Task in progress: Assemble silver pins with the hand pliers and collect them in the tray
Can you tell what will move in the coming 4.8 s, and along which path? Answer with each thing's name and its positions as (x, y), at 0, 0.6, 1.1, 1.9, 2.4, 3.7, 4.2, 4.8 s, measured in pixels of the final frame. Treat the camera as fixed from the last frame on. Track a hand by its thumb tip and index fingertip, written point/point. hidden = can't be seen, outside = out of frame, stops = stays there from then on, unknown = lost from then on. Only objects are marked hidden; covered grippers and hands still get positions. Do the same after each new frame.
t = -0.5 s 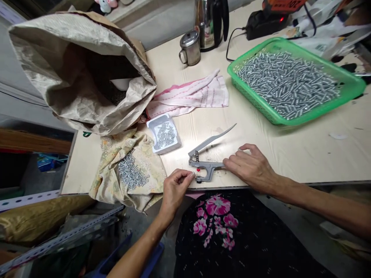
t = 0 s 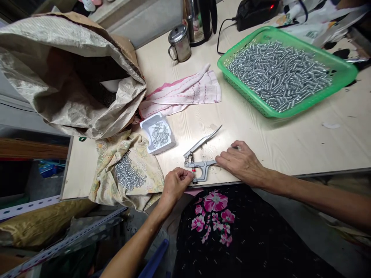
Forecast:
silver hand pliers: (202, 161) (203, 165) (200, 164) (203, 164) (214, 155) (150, 129) (178, 134) (199, 163)
left hand: (194, 174)/(192, 179) (197, 177)/(193, 182) (198, 176)/(194, 182) (194, 175)/(192, 180) (210, 162)/(207, 139) unknown
right hand: (221, 158)/(221, 163) (213, 143)/(203, 141) (210, 162)/(201, 137) (217, 164)/(209, 145) (216, 159)/(213, 146) (164, 113)/(166, 116) (196, 128)/(203, 129) (215, 162)/(220, 166)

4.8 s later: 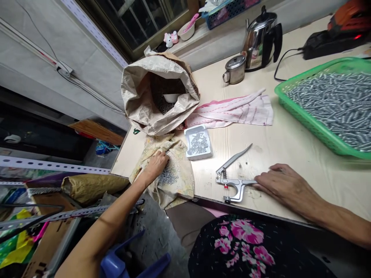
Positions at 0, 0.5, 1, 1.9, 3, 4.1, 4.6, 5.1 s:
silver hand pliers: (236, 180) (234, 179) (235, 178) (234, 178) (236, 179) (235, 180) (248, 176) (249, 176)
small silver pin: hidden hidden hidden (222, 183) (226, 189) (226, 191) hidden hidden
left hand: (166, 160)/(167, 162) (165, 159)/(166, 162) (167, 160)/(167, 162) (227, 185)/(220, 185) (231, 190)/(221, 193) (229, 192)/(220, 195) (247, 184)/(244, 160) (253, 181)/(249, 175)
right hand: (256, 184)/(260, 190) (255, 182)/(258, 183) (254, 181)/(257, 182) (253, 180)/(258, 184) (252, 179)/(259, 184) (253, 184)/(243, 159) (254, 188)/(246, 163) (256, 175)/(259, 176)

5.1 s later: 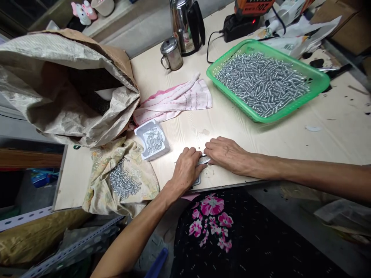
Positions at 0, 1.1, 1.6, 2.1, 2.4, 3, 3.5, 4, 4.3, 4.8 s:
silver hand pliers: (202, 161) (191, 166) (193, 166) (192, 167) (192, 167) (191, 165) (190, 167) stops
small silver pin: hidden hidden hidden hidden hidden (177, 177) (182, 180) (183, 182) stops
left hand: (206, 164)/(202, 160) (184, 178)/(182, 186) (122, 149)/(123, 143) (126, 162)/(129, 164) (124, 161)/(127, 162) (178, 177)/(178, 178) (182, 179)/(180, 182) (187, 180)/(183, 186) stops
right hand: (207, 158)/(210, 158) (208, 167)/(205, 166) (211, 165)/(206, 166) (210, 167)/(206, 166) (210, 166)/(206, 166) (210, 166)/(207, 167) (210, 166)/(207, 169) (210, 165)/(207, 168) (206, 165)/(206, 167) (193, 137)/(195, 142)

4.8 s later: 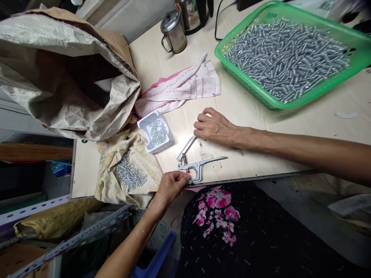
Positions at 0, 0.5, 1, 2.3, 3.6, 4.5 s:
left hand: (194, 175)/(189, 181) (194, 175)/(189, 182) (189, 176)/(188, 182) (178, 168)/(179, 166) (188, 178)/(192, 176) (191, 175)/(194, 176)
right hand: (199, 129)/(200, 134) (210, 164)/(197, 137) (209, 160)/(207, 145) (215, 170)/(206, 153) (216, 168)/(206, 157) (211, 165)/(208, 161)

